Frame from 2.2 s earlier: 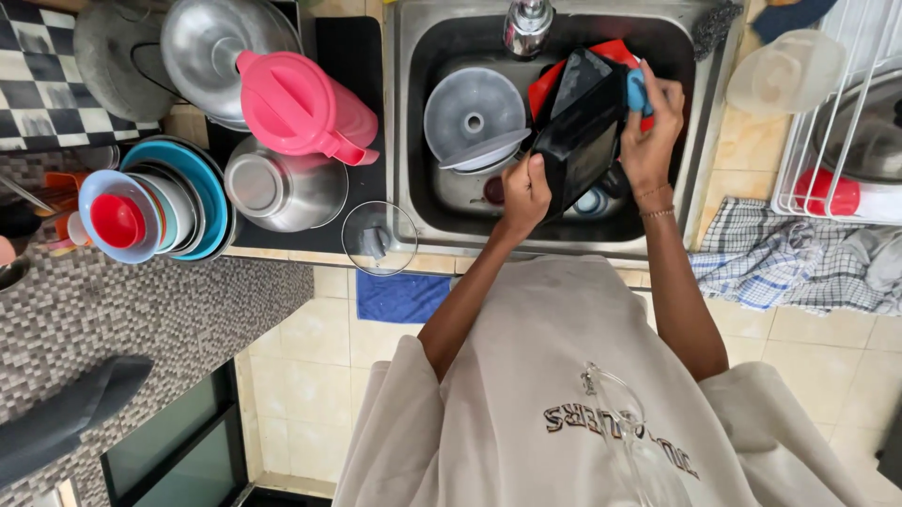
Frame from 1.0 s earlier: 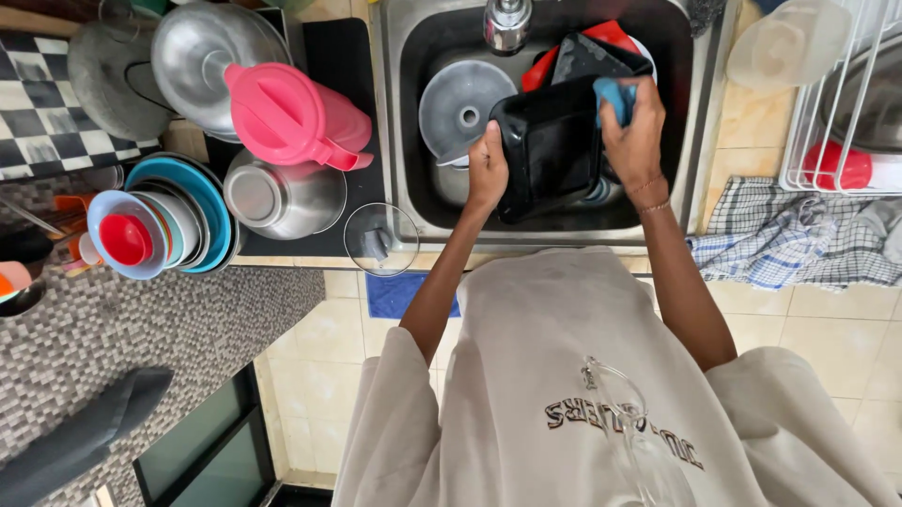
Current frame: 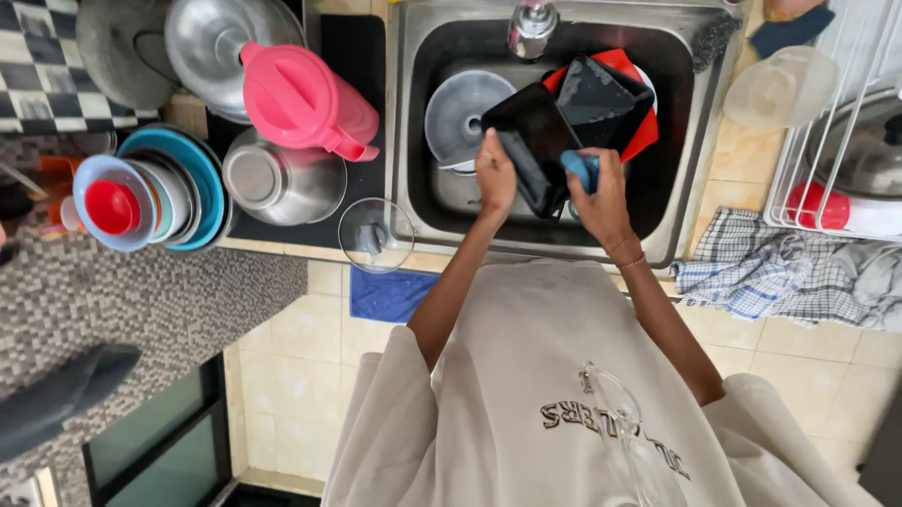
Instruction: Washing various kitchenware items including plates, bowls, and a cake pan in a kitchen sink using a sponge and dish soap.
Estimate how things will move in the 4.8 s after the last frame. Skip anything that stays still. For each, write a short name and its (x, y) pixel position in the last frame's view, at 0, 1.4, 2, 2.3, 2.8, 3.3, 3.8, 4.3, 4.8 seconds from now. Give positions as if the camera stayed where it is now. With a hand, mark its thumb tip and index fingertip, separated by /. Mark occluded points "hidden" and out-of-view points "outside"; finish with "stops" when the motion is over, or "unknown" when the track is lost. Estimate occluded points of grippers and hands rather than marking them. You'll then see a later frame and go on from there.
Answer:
black square plate: (536, 146) (555, 152) (553, 136) (552, 136) (544, 140) (550, 137) (552, 139) (555, 148) (559, 148)
blue sponge: (579, 169) (549, 155) (564, 185) (626, 153) (617, 151) (595, 160) (603, 147) (603, 146) (589, 140)
left hand: (488, 132)/(499, 155) (519, 122)/(527, 150) (479, 136)/(506, 149) (475, 138)/(506, 139) (474, 141)/(496, 164) (488, 141)/(505, 167) (497, 147)/(509, 173) (504, 151)/(517, 177) (506, 153)/(522, 176)
right hand: (570, 172)/(584, 157) (554, 171)/(542, 149) (575, 193)/(562, 174) (617, 169)/(611, 152) (615, 163)/(613, 146) (607, 177)/(589, 156) (607, 160)/(598, 139) (602, 149)/(599, 131) (590, 145)/(587, 127)

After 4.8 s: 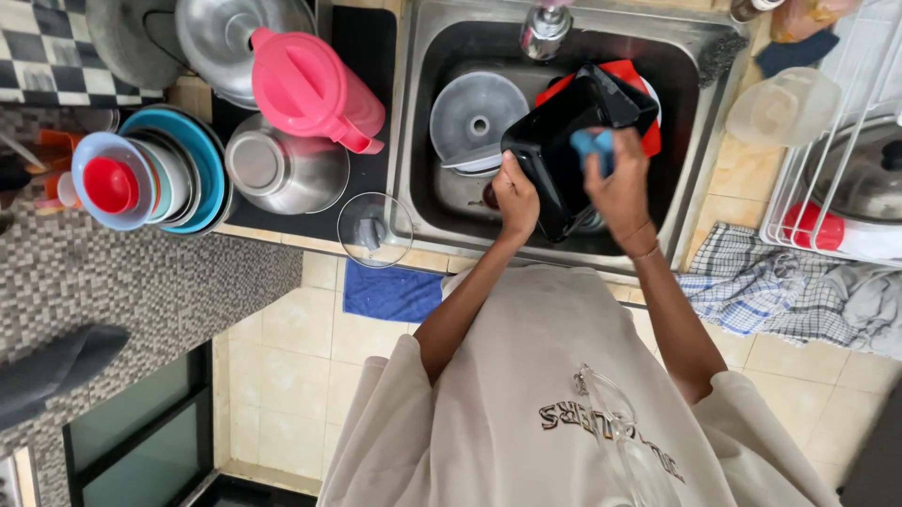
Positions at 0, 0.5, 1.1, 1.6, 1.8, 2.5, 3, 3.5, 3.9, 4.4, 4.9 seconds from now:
black square plate: (562, 155) (562, 164) (563, 164) (554, 170) (556, 166) (462, 80) (469, 120) (484, 135) (471, 99) stops
black square plate: (622, 100) (622, 100) (622, 100) (622, 100) (622, 100) (622, 100) (622, 100) (622, 100) (622, 100) (622, 100) (623, 77)
blue sponge: (593, 148) (587, 148) (608, 137) (600, 153) (574, 185) (646, 194) (653, 197) (622, 175) (619, 183) (637, 203) (650, 191)
shallow white bowl: (471, 158) (471, 158) (471, 158) (471, 158) (471, 158) (471, 158) (471, 158) (479, 140) (473, 134) stops
left hand: (510, 156)/(524, 181) (512, 162)/(527, 181) (511, 162)/(521, 185) (506, 163)/(517, 185) (507, 158)/(513, 182) (465, 77)/(438, 70) (473, 126)/(467, 101) (501, 125)/(482, 124) (545, 109)/(531, 91) (580, 76)/(573, 48) (566, 110)/(564, 78)
right hand: (594, 152)/(592, 135) (589, 151)/(587, 135) (602, 139)/(604, 125) (595, 157)/(594, 142) (577, 187)/(575, 172) (642, 189)/(650, 180) (647, 189)/(656, 181) (625, 163)/(627, 156) (620, 154)/(622, 168) (636, 174)/(642, 189) (652, 161)/(655, 176)

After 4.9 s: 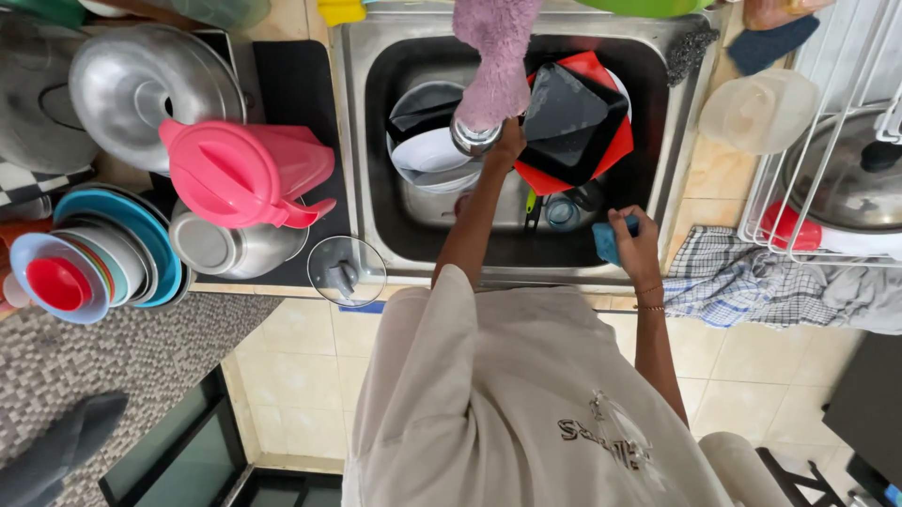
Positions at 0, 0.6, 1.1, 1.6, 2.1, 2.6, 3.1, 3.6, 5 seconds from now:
black square plate: (571, 121) (568, 116) (550, 142) (564, 196) (561, 199) (548, 210) (542, 212) (540, 210) (550, 259)
blue sponge: (610, 239) (608, 248) (614, 251) (559, 188) (526, 248) (521, 276) (519, 268) (509, 230) (544, 188)
left hand: (521, 127)/(514, 93) (539, 122)/(526, 105) (530, 147)/(522, 123) (509, 195)/(513, 182) (504, 209)/(510, 212) (500, 227)/(507, 224) (499, 227)/(501, 205) (497, 225)/(497, 202) (514, 259)/(512, 226)
right hand: (610, 209)/(614, 222) (614, 218)/(612, 230) (624, 236)/(640, 228) (542, 210)/(560, 195) (519, 258)/(531, 251) (510, 275)/(519, 268) (510, 264)/(517, 256) (504, 234)/(512, 219) (548, 183)/(544, 180)

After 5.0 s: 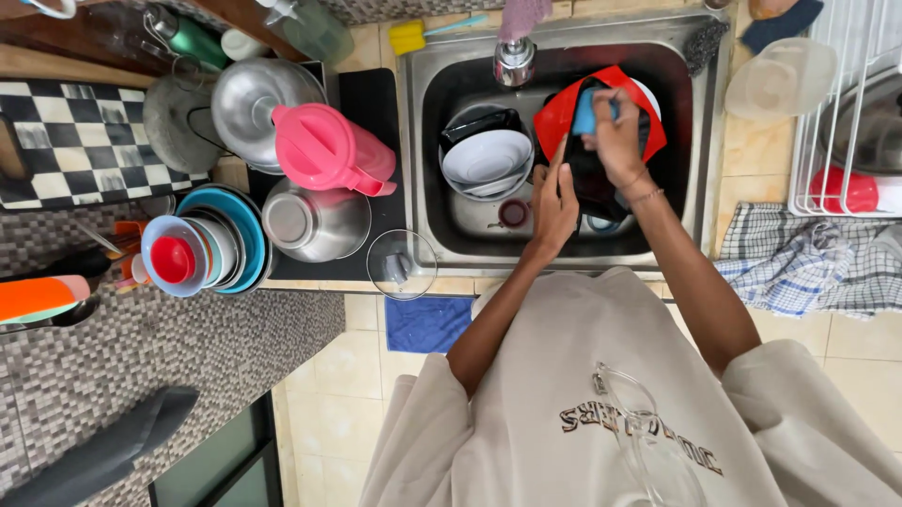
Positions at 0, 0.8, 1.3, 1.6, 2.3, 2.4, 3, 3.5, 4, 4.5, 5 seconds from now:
black square plate: (599, 162) (585, 113) (581, 118) (585, 122) (587, 127) (584, 123) (574, 133) (561, 138) (563, 136) (572, 138) (573, 144)
blue sponge: (591, 113) (565, 156) (574, 176) (580, 186) (575, 190) (579, 182) (597, 184) (596, 179) (597, 181) (584, 188) (612, 167)
left hand: (564, 168)/(561, 137) (541, 147)/(537, 117) (541, 149)/(535, 124) (549, 151)/(544, 130) (543, 153)/(541, 128) (538, 154)/(535, 130) (533, 165)/(528, 139) (530, 173)/(519, 150) (529, 171)/(519, 147) (531, 169)/(525, 144) (524, 159)/(525, 138)
right hand: (593, 105)/(590, 106) (556, 147)/(558, 148) (563, 170)/(565, 165) (567, 177)/(568, 173) (563, 178)/(565, 176) (577, 177)/(581, 174) (589, 176)/(592, 176) (584, 173)/(590, 173) (587, 174)/(592, 173) (580, 180)/(583, 179) (601, 162)/(605, 156)

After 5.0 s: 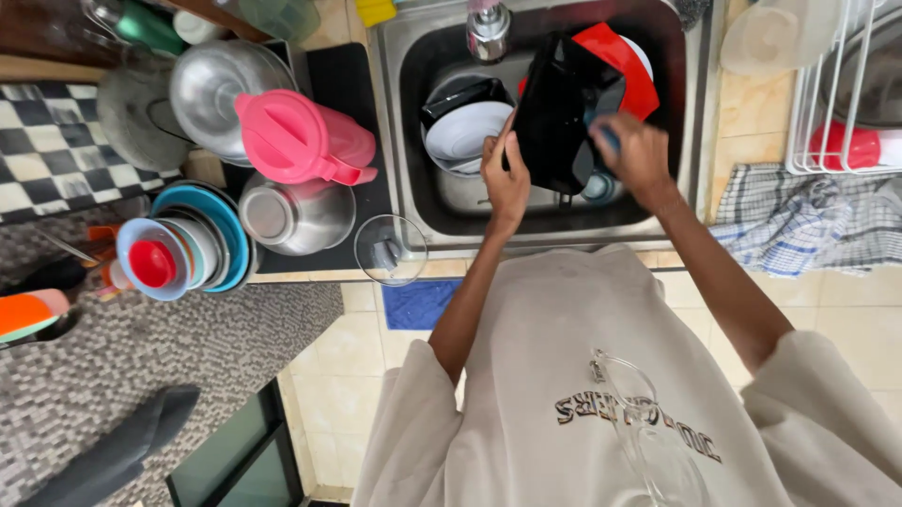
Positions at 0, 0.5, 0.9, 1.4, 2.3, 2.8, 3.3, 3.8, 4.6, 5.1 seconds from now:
black square plate: (561, 114) (552, 121) (546, 123) (547, 120) (546, 131) (547, 130) (549, 133) (551, 143) (582, 161) (583, 171)
blue sponge: (605, 135) (595, 125) (574, 180) (570, 177) (568, 184) (573, 186) (572, 186) (597, 145) (588, 112) (597, 121)
left hand: (510, 135)/(510, 111) (501, 131)/(501, 109) (494, 134)/(496, 117) (491, 131)/(494, 114) (490, 134)/(494, 122) (489, 132)/(494, 119) (492, 134)/(496, 121) (501, 137)/(505, 127) (530, 143)/(530, 139) (531, 146)/(533, 143)
right hand: (592, 131)/(597, 124) (582, 132)/(585, 129) (567, 173)/(569, 166) (564, 176)/(566, 170) (566, 183)/(569, 177) (568, 181)/(570, 174) (564, 186)/(567, 180) (588, 142)/(597, 136) (579, 111)/(588, 104) (586, 117)/(595, 112)

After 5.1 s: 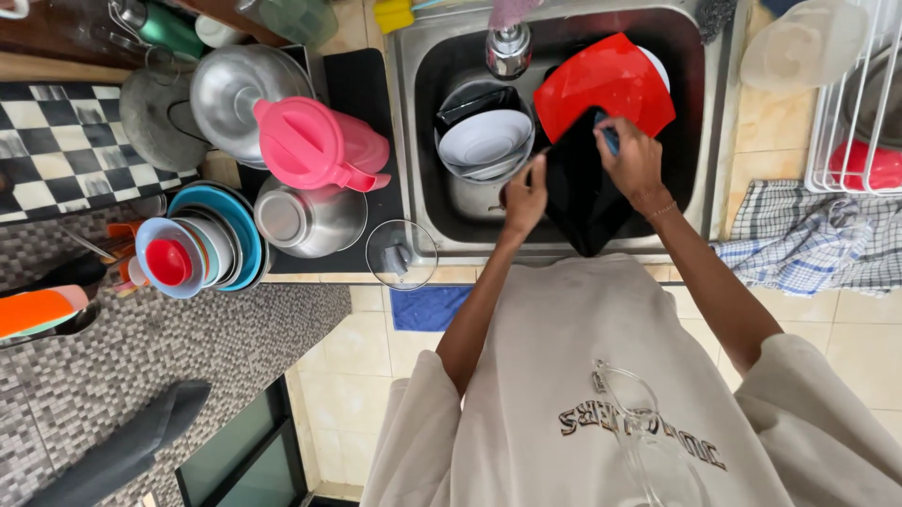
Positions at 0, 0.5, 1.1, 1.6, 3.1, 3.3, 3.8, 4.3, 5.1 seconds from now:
black square plate: (592, 183) (593, 181) (587, 156) (583, 142) (621, 145) (642, 152) (627, 123) (579, 129) (569, 133)
blue sponge: (607, 134) (606, 131) (560, 174) (562, 190) (642, 152) (645, 154) (653, 159) (659, 162) (558, 167)
left hand: (541, 157)/(543, 153) (544, 156)/(548, 149) (538, 144)/(544, 132) (533, 149)/(538, 133) (602, 188)/(614, 162) (595, 197)/(637, 188) (546, 156)/(560, 143) (522, 136)/(532, 155) (521, 141)/(541, 160)
right hand: (597, 129)/(605, 125) (595, 131)/(604, 125) (556, 177)/(562, 151) (551, 187)/(557, 172) (696, 114)/(634, 118) (701, 130)/(667, 122) (692, 147)/(669, 134) (687, 145)/(666, 148) (559, 196)/(546, 162)

